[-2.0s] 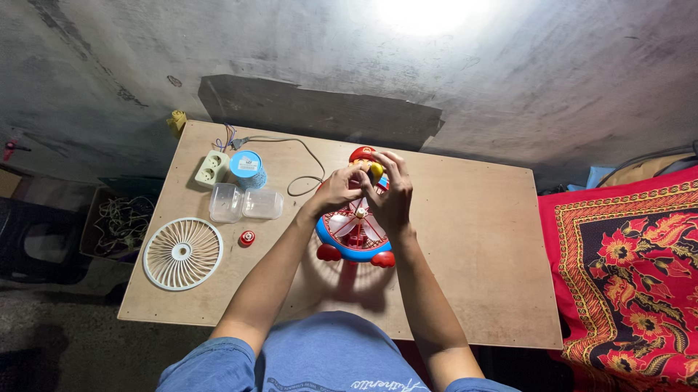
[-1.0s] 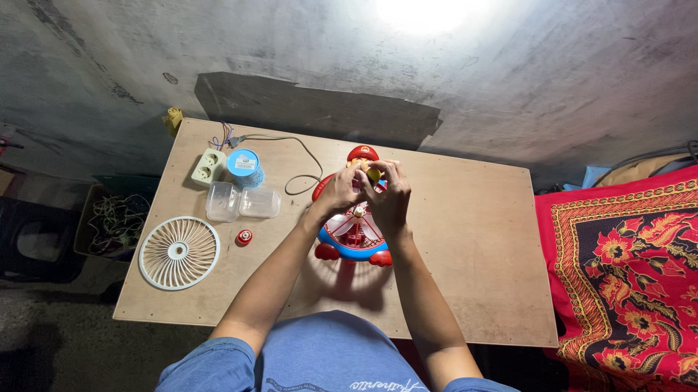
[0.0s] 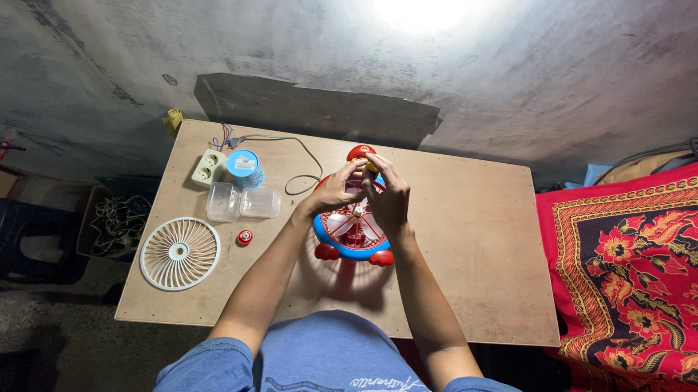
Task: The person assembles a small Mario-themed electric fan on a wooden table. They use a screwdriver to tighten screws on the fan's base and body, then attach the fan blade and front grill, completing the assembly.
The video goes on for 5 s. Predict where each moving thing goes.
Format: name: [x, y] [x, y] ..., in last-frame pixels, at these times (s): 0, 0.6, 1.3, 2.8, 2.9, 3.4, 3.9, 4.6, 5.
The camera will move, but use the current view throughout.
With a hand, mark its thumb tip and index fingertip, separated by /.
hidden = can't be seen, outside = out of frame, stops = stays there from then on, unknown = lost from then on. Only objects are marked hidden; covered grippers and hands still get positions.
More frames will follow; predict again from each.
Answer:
left hand: [368, 194]/[367, 162] [374, 192]/[366, 173] [365, 191]/[365, 185] [364, 193]/[372, 167] [365, 190]/[373, 176] [372, 192]/[368, 167] [365, 192]/[366, 190] [359, 190]/[371, 169] [369, 194]/[366, 177]

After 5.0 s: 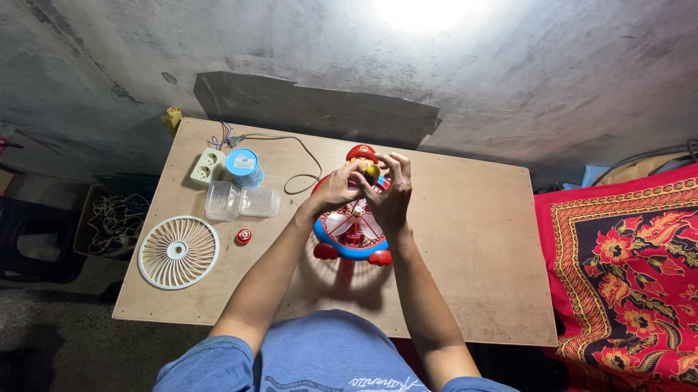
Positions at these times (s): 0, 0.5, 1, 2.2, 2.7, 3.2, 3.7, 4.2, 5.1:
left hand: [370, 193]/[366, 175] [361, 194]/[371, 165] [366, 192]/[364, 175] [368, 189]/[367, 161] [366, 187]/[367, 182] [365, 192]/[369, 161] [366, 189]/[364, 172] [362, 187]/[372, 163] [362, 189]/[368, 160]
right hand: [356, 174]/[378, 154] [368, 172]/[369, 151] [354, 174]/[375, 155] [359, 170]/[369, 152] [360, 170]/[367, 147] [362, 171]/[368, 152] [356, 172]/[371, 155] [365, 175]/[367, 150] [361, 169]/[361, 149]

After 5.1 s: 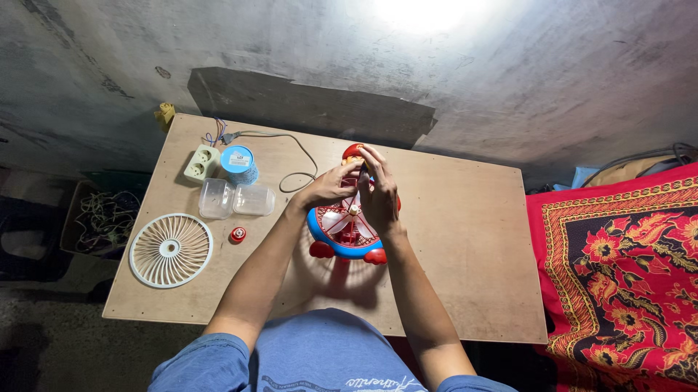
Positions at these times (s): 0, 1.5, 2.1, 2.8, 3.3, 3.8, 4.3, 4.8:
left hand: [363, 189]/[368, 161] [370, 190]/[367, 165] [364, 188]/[364, 185] [364, 187]/[367, 181] [375, 191]/[365, 172] [367, 190]/[366, 183] [369, 191]/[368, 163] [367, 190]/[363, 174]
right hand: [363, 170]/[362, 149] [360, 167]/[372, 156] [362, 170]/[374, 149] [365, 173]/[365, 153] [364, 169]/[376, 159] [364, 171]/[376, 150] [367, 170]/[374, 153] [360, 171]/[375, 158]

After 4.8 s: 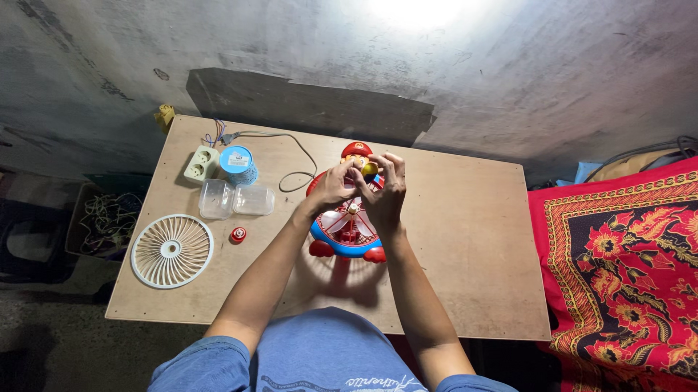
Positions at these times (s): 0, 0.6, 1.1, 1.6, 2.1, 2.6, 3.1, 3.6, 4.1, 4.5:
yellow and black screwdriver: [368, 174] [369, 172] [370, 173] [368, 171] [369, 171] [367, 172] [366, 170] [368, 175] [371, 168] [378, 165]
left hand: [364, 188]/[361, 172] [363, 186]/[370, 174] [371, 186]/[361, 170] [362, 184]/[371, 172] [369, 185]/[362, 167] [362, 186]/[367, 176] [369, 190]/[365, 156] [361, 188]/[362, 169] [363, 191]/[372, 175] [352, 176]/[359, 169]
right hand: [357, 169]/[371, 156] [368, 169]/[371, 144] [358, 166]/[374, 157] [370, 170]/[371, 143] [358, 168]/[372, 153] [362, 170]/[373, 147] [362, 169]/[372, 148] [355, 172]/[373, 152] [367, 167]/[377, 148] [397, 161]/[407, 141]

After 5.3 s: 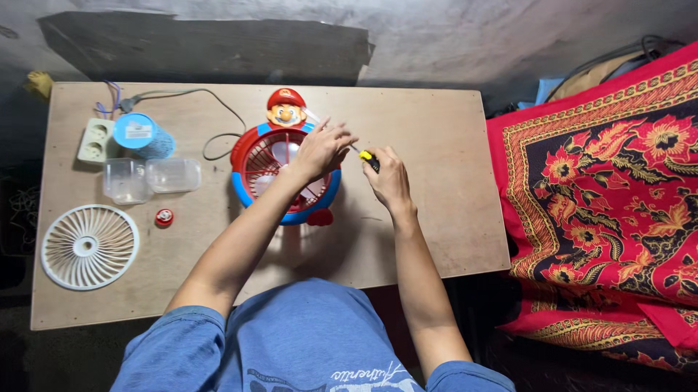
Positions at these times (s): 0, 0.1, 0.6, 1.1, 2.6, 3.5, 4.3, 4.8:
yellow and black screwdriver: [365, 157] [378, 154] [378, 164] [377, 170] [387, 173] stops
small white plastic hub piece: [292, 163] [292, 163] [292, 163] [292, 163] [289, 167] [156, 186] hidden hidden
left hand: [347, 151]/[357, 138] [356, 161]/[366, 131] [362, 166]/[361, 132] [353, 166]/[352, 135] [294, 184]/[296, 162] [158, 184]/[142, 164] [172, 190]/[157, 164] [262, 161]/[253, 132]
right hand: [365, 163]/[367, 150] [379, 165]/[385, 153] [376, 173]/[384, 164] [372, 166]/[385, 153] [301, 168]/[299, 157] [182, 193]/[175, 183] [185, 194]/[174, 178] [296, 146]/[299, 126]

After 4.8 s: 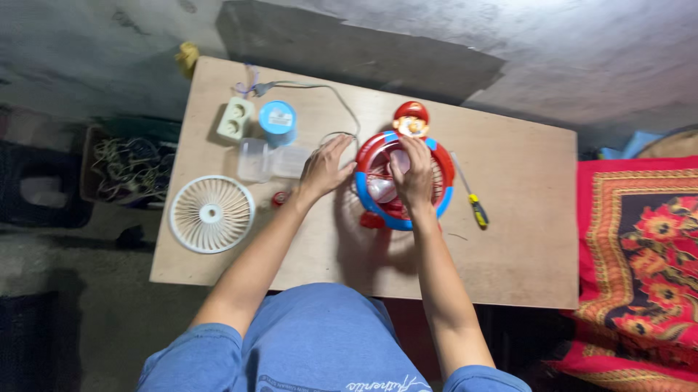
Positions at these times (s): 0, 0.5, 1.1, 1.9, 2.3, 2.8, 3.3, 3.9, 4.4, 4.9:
red and blue Mario fan: [405, 177] [394, 180] [432, 125] [424, 134] [419, 151] [405, 156] [392, 149] [399, 159] stops
left hand: [353, 166]/[349, 137] [372, 151]/[356, 132] [389, 113]/[386, 82] [370, 154]/[382, 124] [368, 139]/[360, 124] [358, 152]/[352, 136] [348, 146]/[342, 127] [381, 147]/[376, 125] [448, 197]/[457, 174] [452, 180]/[468, 160]
right hand: [393, 158]/[402, 140] [427, 162]/[435, 153] [466, 138]/[482, 115] [482, 148]/[473, 151] [461, 161]/[450, 160] [441, 180]/[443, 163] [422, 172]/[429, 153] [443, 182]/[450, 168] [466, 204]/[472, 192] [476, 198]/[476, 183]

